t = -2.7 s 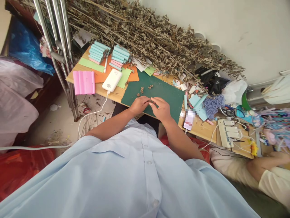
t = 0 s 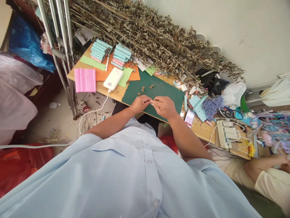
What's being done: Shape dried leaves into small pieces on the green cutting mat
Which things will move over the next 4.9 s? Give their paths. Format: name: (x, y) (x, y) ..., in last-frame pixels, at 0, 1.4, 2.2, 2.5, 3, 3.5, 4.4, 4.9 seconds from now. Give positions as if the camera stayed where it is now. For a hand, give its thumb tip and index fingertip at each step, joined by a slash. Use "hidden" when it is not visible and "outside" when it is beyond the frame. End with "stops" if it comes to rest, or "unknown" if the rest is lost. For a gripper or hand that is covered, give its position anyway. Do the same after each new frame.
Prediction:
left hand: (151, 101)/(152, 102) (151, 101)/(151, 104) (150, 102)/(149, 102) (150, 102)/(150, 102) (150, 102)/(151, 102) (150, 102)/(152, 102) (149, 101)/(151, 101) (152, 95)/(151, 98)
right hand: (153, 104)/(150, 102) (152, 104)/(149, 100) (152, 102)/(149, 100) (151, 105)/(149, 101) (153, 105)/(149, 101) (152, 102)/(149, 102) (151, 104)/(149, 101) (151, 109)/(155, 99)

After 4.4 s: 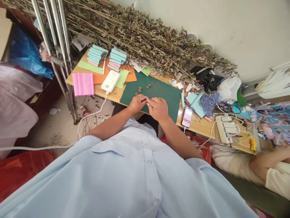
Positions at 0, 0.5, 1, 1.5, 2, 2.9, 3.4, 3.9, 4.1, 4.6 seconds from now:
pink rolled paper tube: (147, 100) (147, 100) (151, 106) (153, 110) (158, 113) (168, 120) (166, 124) (165, 126) (163, 126) (154, 124)
left hand: (147, 101)/(149, 101) (149, 95)/(148, 98) (155, 100)/(154, 103) (157, 108)/(157, 110) (161, 110)/(162, 114) (173, 120)/(171, 121) (173, 124)/(171, 125) (173, 126)/(170, 127) (171, 126)/(167, 127) (158, 123)/(157, 124)
right hand: (149, 104)/(146, 101) (149, 108)/(152, 98) (149, 113)/(156, 94) (149, 120)/(161, 99) (154, 119)/(169, 101) (164, 128)/(177, 111) (161, 132)/(175, 115) (161, 131)/(174, 118) (159, 131)/(171, 118) (151, 130)/(160, 116)

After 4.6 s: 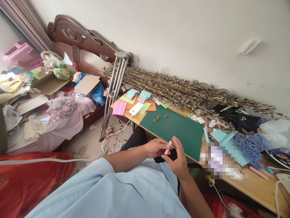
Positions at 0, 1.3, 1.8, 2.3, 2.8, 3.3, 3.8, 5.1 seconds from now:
pink rolled paper tube: (168, 148) (127, 88) hidden hidden hidden hidden (131, 94) hidden
left hand: (171, 145)/(172, 149) (128, 89)/(128, 90) unknown
right hand: (164, 154)/(174, 140) (173, 135)/(173, 135) stops

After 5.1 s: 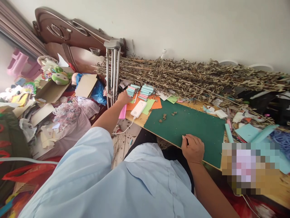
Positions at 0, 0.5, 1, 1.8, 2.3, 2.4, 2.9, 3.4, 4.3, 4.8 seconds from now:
left hand: (132, 99)/(126, 93) (135, 92)/(127, 84) (136, 88)/(132, 86) (135, 94)/(128, 88) (133, 90)/(126, 85) (131, 89)/(123, 84) (133, 96)/(126, 89) (136, 92)/(129, 85) (130, 86)/(124, 84) (135, 92)/(128, 89)

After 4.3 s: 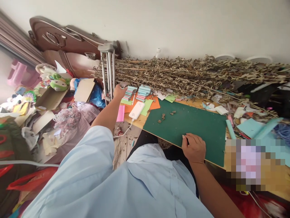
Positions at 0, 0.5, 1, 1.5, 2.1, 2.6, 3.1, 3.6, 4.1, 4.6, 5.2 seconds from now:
left hand: (127, 88)/(121, 86) (132, 94)/(125, 91) (134, 92)/(130, 89) (131, 88)/(129, 87) (136, 95)/(131, 88) (131, 88)/(128, 85) (111, 72)/(119, 73) (160, 116)/(160, 114) (162, 121)/(162, 123) (163, 122)/(161, 127) (163, 123)/(160, 128)
right hand: (185, 137)/(184, 137) (185, 137)/(184, 137) (185, 136)/(185, 138) (185, 136)/(185, 138) (185, 136)/(185, 137) (185, 137)/(185, 138) (185, 136)/(184, 137) (185, 135)/(183, 135) (185, 135)/(183, 135) (182, 114)/(178, 108) (182, 101)/(179, 97)

